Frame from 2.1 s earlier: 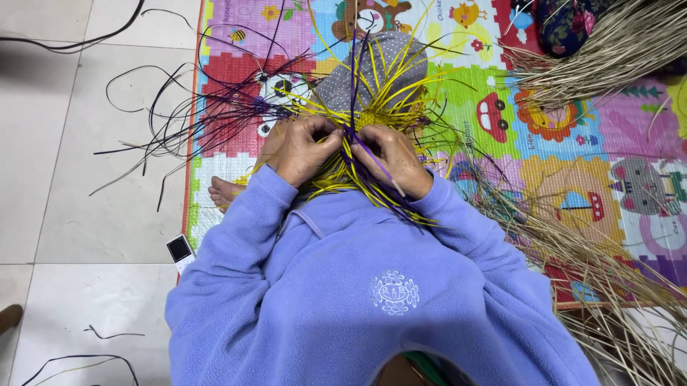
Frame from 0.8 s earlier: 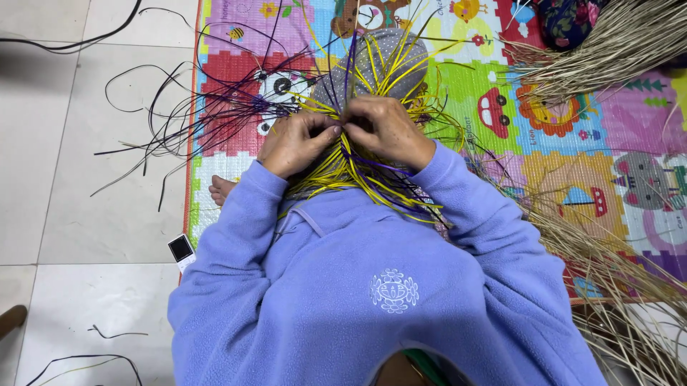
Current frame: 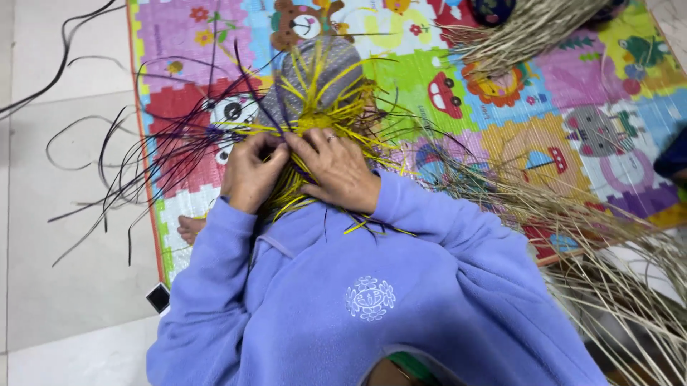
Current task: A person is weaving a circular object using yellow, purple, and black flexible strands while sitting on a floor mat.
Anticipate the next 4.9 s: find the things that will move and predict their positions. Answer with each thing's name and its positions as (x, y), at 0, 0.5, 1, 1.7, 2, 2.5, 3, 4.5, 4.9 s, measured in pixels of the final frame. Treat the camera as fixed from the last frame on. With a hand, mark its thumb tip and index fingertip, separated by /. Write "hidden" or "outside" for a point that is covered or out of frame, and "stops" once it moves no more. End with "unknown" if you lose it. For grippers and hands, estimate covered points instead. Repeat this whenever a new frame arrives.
yellow and purple circular weaving: (308, 130) (296, 119) (303, 126) (298, 127) (296, 129) (302, 127) (299, 139) (296, 142) (298, 146)
left hand: (285, 153)/(284, 147) (272, 142)/(270, 145) (278, 148)/(279, 150) (278, 152)/(281, 151) (289, 150)/(283, 150) (287, 137)/(282, 144) (281, 150)/(277, 154) (283, 153)/(275, 158) (277, 155)/(274, 160)
right hand: (305, 188)/(288, 133) (309, 139)/(291, 121) (335, 155)/(318, 142) (297, 161)/(292, 141) (291, 175)/(285, 158) (300, 161)/(300, 143) (297, 171)/(288, 171) (292, 154)/(293, 150) (262, 214)/(255, 214)

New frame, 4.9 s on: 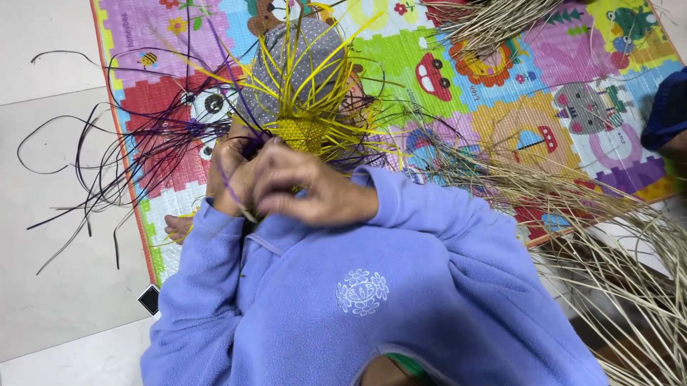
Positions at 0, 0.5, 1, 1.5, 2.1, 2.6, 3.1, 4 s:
yellow and purple circular weaving: (295, 134) (295, 125) (295, 126) (291, 131) (285, 129) (283, 127) (282, 132) (279, 132)
left hand: (273, 144)/(271, 150) (278, 142)/(272, 144) (271, 117)/(268, 140) (213, 136)/(203, 141) (253, 140)/(256, 138) (253, 147)/(260, 145) (257, 151)/(259, 155) (261, 158)/(260, 158)
right hand: (259, 206)/(253, 206) (284, 151)/(279, 128) (287, 146)/(281, 135) (286, 146)/(279, 137) (283, 136)/(272, 129) (269, 128)/(261, 120) (279, 145)/(269, 133) (258, 127)/(258, 122)

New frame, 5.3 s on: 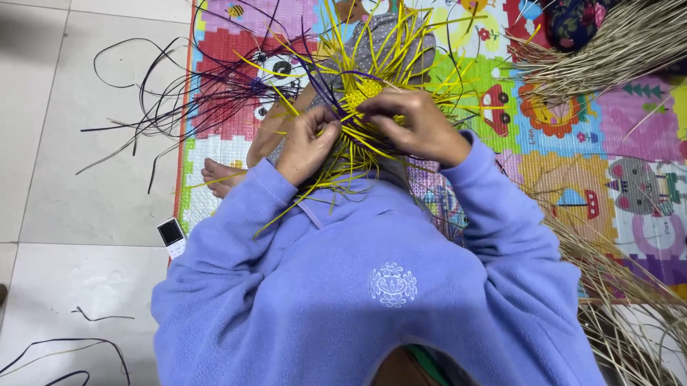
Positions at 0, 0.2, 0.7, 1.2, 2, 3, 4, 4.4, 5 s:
right hand: (374, 121)/(360, 111) (355, 121)/(344, 110) (356, 123)/(348, 119) (355, 132)/(355, 134) (357, 130)/(362, 125) (362, 117)/(363, 121) (348, 111)/(342, 103) (356, 99)/(361, 93) (350, 111)/(348, 101)

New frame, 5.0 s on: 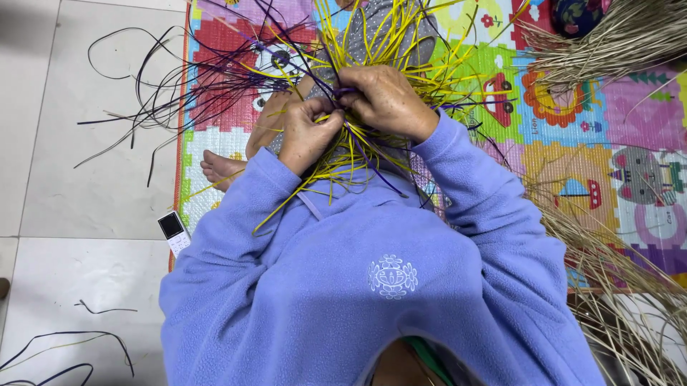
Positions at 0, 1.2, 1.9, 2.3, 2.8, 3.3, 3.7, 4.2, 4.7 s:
right hand: (349, 102)/(347, 92) (354, 128)/(368, 121) (349, 90)/(355, 84) (341, 97)/(352, 88) (354, 97)/(353, 87) (361, 107)/(351, 96) (352, 108)/(341, 100) (352, 98)/(344, 89) (358, 123)/(360, 120)

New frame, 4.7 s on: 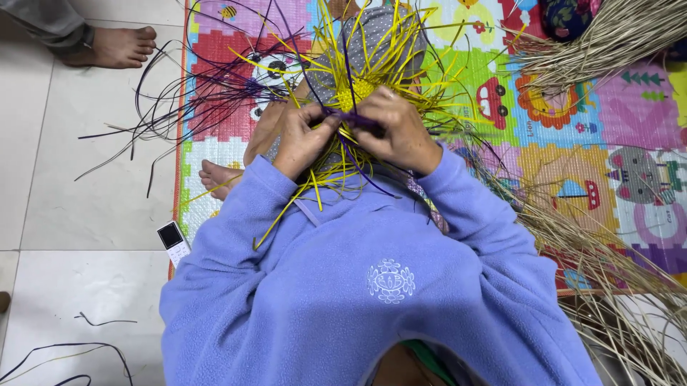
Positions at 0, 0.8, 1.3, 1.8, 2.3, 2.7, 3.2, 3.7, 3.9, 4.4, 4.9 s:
yellow and purple circular weaving: (360, 100) (367, 96) (368, 100) (366, 106) (366, 105) (365, 108) stops
left hand: (333, 121)/(332, 127) (340, 119)/(338, 115) (346, 122)/(344, 121) (339, 122)/(343, 111) (341, 116)/(332, 121) (340, 111)/(335, 110) (344, 116)/(340, 107) (343, 115)/(339, 109) (344, 112)/(340, 105) (341, 118)/(343, 113) (344, 120)/(344, 114)
right hand: (354, 128)/(356, 125) (357, 130)/(361, 118) (359, 110)/(360, 116) (341, 109)/(362, 104) (398, 120)/(381, 131) (346, 108)/(343, 99) (350, 112)/(340, 105) (351, 112)/(346, 101) (352, 113)/(349, 108) (350, 110)/(341, 102) (349, 106)/(350, 103)

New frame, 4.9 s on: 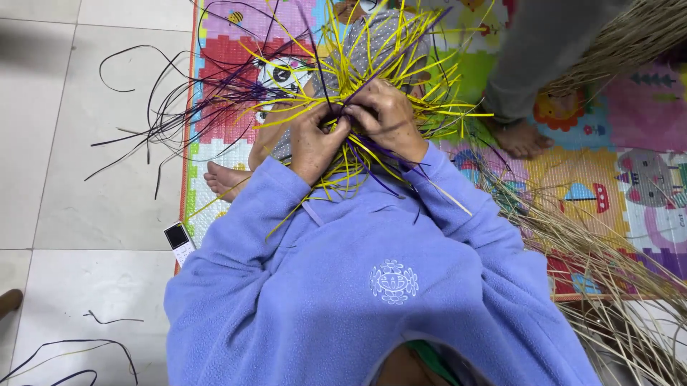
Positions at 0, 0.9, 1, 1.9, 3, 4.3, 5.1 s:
left hand: (343, 121)/(343, 115) (353, 122)/(350, 116) (353, 128)/(341, 106) (344, 113)/(339, 108) (343, 129)/(346, 130) (345, 126)/(348, 122) (340, 126)/(343, 123)
right hand: (348, 107)/(349, 104) (300, 192)/(298, 190) (291, 193)/(287, 189) (353, 128)/(363, 111) (359, 131)/(356, 116) (365, 128)/(353, 134) (355, 122)/(354, 108)

